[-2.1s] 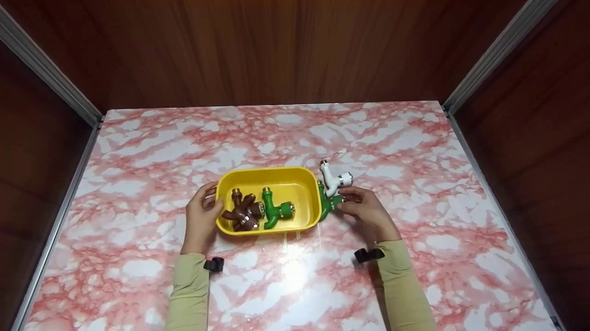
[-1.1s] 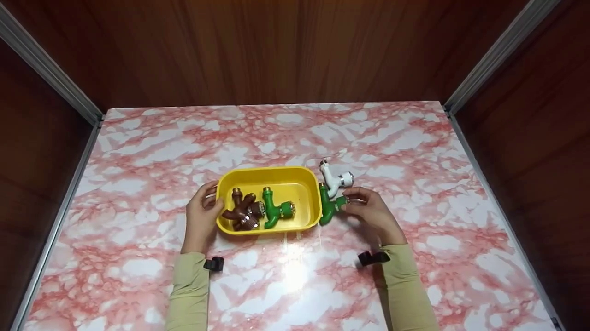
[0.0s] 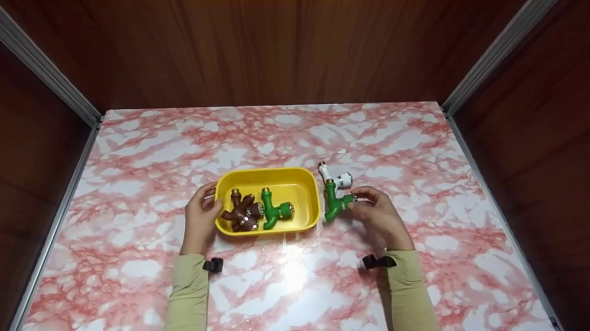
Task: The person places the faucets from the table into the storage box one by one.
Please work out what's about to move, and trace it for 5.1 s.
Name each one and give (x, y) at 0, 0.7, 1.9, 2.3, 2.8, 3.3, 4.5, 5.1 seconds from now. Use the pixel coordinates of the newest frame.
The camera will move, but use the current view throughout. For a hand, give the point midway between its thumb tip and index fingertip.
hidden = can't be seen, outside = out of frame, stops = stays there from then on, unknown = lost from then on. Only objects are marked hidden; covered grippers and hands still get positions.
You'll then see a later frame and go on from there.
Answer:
green faucet: (335, 203) (338, 201) (337, 201) (335, 201) (333, 201) (326, 201) (308, 204) (299, 206)
right hand: (355, 197) (358, 196) (356, 196) (354, 196) (352, 195) (346, 194) (328, 197) (318, 199)

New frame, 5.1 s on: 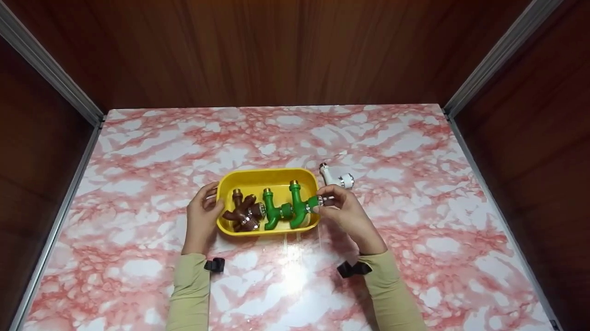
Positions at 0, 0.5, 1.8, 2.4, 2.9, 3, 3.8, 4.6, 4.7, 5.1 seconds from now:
green faucet: (301, 207) (292, 208) (283, 210) (278, 211) (277, 212) (277, 212) (273, 210) stops
right hand: (320, 199) (312, 200) (301, 201) (296, 204) (294, 206) (294, 207) (295, 207) (294, 204) (295, 202) (298, 194)

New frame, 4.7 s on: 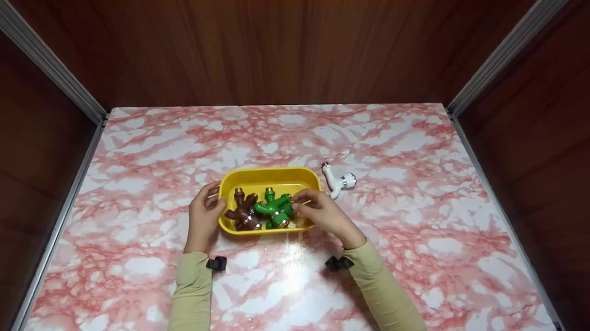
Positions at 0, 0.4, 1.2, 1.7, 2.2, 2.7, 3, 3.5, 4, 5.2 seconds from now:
right hand: (297, 201) (300, 194) (309, 188) (316, 185) (327, 182) (340, 181) (349, 184) (359, 186) (365, 185) (373, 176)

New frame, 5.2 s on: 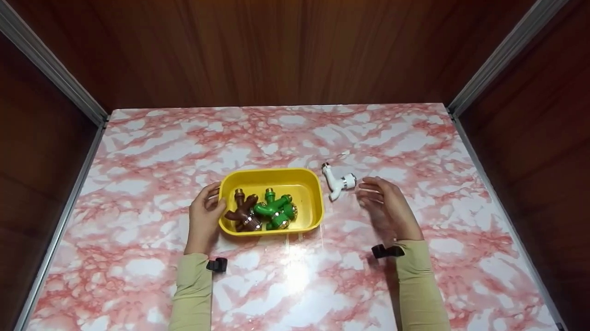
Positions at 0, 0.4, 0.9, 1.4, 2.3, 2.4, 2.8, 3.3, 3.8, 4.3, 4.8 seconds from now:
right hand: (373, 176) (372, 175) (367, 172) (360, 172) (355, 175) (355, 175) (354, 175) (351, 176) (352, 177) (353, 176) (357, 169)

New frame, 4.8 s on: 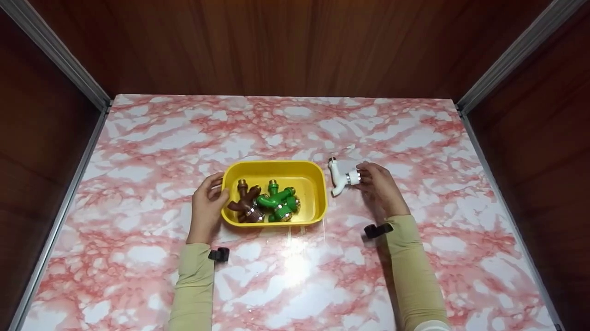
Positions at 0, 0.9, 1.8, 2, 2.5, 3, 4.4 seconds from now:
white faucet: (339, 179) (339, 180) (346, 189) (347, 191) (349, 191) (347, 188) (311, 191)
right hand: (362, 163) (358, 173) (366, 182) (368, 184) (371, 185) (369, 181) (333, 183)

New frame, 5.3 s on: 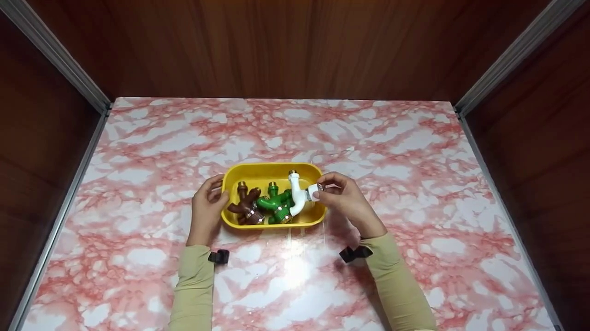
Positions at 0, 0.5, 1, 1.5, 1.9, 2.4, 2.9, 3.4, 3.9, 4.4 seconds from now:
white faucet: (300, 195) (294, 193) (288, 192) stops
right hand: (320, 187) (314, 185) (308, 182) (307, 180) (308, 181) (310, 180) (307, 179) (307, 179) (311, 174) (315, 176)

